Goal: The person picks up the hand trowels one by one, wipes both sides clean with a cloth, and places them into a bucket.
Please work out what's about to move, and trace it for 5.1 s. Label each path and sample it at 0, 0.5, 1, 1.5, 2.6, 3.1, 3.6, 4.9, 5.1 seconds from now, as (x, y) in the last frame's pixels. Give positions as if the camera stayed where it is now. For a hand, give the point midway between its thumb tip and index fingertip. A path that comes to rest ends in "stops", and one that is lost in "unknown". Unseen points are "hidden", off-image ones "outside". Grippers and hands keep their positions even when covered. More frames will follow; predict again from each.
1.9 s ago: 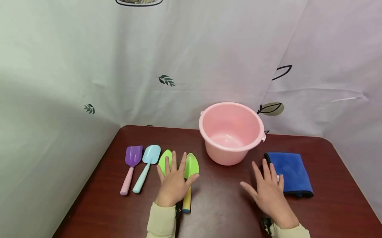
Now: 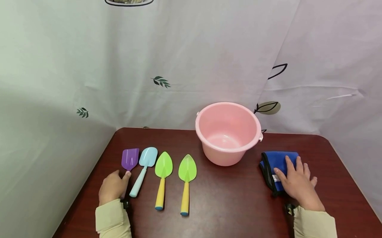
purple trowel with pink handle: (128, 171) (128, 171) (128, 170) (129, 170) (128, 170) (129, 169) (130, 169) (134, 157) (139, 156)
blue cloth with black trim: (284, 173) (284, 173) (284, 173) (284, 173) (283, 172) (283, 172) (284, 170) (296, 161) (296, 160)
left hand: (118, 173) (120, 180) (120, 181) (121, 184) (120, 186) (121, 181) (120, 180) (122, 169) (127, 168)
right hand: (281, 163) (287, 166) (290, 165) (295, 164) (303, 171) (301, 172) (303, 168) (315, 159) (317, 157)

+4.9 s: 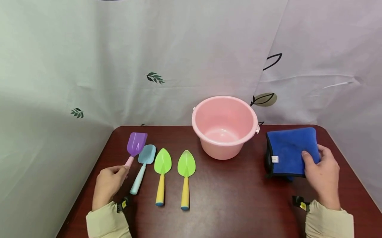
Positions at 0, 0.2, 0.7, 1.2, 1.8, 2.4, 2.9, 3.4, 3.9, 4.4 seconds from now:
purple trowel with pink handle: (132, 156) (137, 155) (154, 158) (168, 162) (184, 166) (200, 172) (206, 176) (209, 174) (207, 173) (200, 174)
blue cloth with black trim: (292, 153) (293, 152) (293, 151) (287, 152) (281, 159) (257, 166) (244, 166) (236, 169) (238, 170) (236, 175)
left hand: (121, 168) (126, 166) (140, 167) (153, 170) (170, 172) (185, 176) (191, 179) (194, 176) (197, 174) (197, 175)
right hand: (312, 149) (313, 148) (313, 145) (306, 146) (297, 154) (268, 165) (250, 169) (231, 177) (220, 183) (215, 190)

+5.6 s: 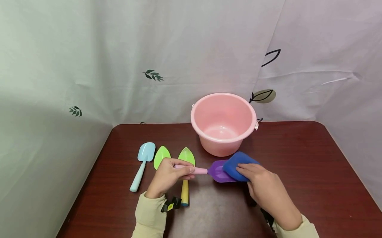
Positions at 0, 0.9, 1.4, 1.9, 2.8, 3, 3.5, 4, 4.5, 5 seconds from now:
purple trowel with pink handle: (209, 171) (212, 171) (210, 173) (208, 174) (209, 173) (210, 172) (205, 171) (192, 166) (189, 164) (190, 135)
blue cloth with black trim: (242, 167) (237, 166) (237, 167) (239, 169) (240, 167) (240, 166) (240, 166) (248, 162) stops
left hand: (191, 170) (195, 171) (197, 172) (198, 175) (196, 172) (193, 172) (186, 169) (171, 165) (166, 161) (166, 132)
right hand: (241, 176) (238, 173) (223, 178) (219, 181) (223, 180) (227, 179) (236, 175) (251, 166) stops

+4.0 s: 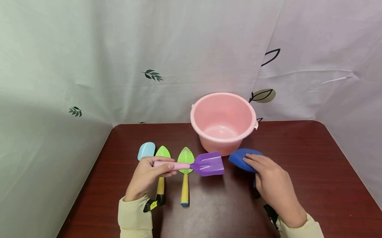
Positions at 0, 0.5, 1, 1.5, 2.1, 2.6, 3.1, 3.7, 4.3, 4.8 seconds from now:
purple trowel with pink handle: (192, 166) (189, 164) (190, 134) (199, 121) (201, 118) (205, 124) (205, 125) (203, 128) stops
left hand: (171, 165) (166, 161) (166, 132) (182, 117) (192, 117) (199, 120) (201, 120) (199, 108) (169, 115) (149, 135)

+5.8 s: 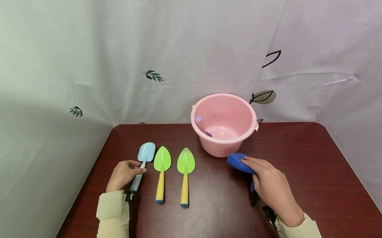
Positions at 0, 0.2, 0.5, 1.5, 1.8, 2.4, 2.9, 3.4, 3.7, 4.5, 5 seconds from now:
light blue trowel: (143, 164) (143, 164) (143, 164) (144, 165) (144, 164) (143, 164) (144, 163) (143, 159) (147, 159) (178, 174) (197, 177)
left hand: (138, 171) (136, 173) (135, 179) (134, 185) (133, 184) (133, 182) (133, 179) (133, 175) (134, 175) (159, 188) (176, 190)

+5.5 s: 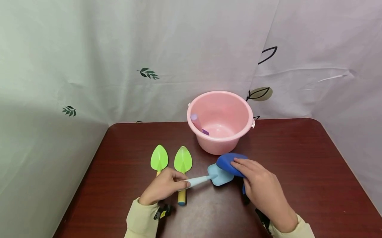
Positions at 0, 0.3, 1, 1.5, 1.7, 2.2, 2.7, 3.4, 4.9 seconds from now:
blue cloth with black trim: (235, 166) (231, 169) (233, 173) (234, 172) (235, 171) (243, 167) (243, 163) (234, 167) (237, 167)
left hand: (184, 189) (191, 188) (195, 184) (192, 183) (189, 181) (183, 177) (183, 175) (194, 178) (191, 178)
right hand: (237, 171) (232, 174) (220, 184) (226, 183) (229, 181) (241, 174) (245, 166) (229, 174) (228, 179)

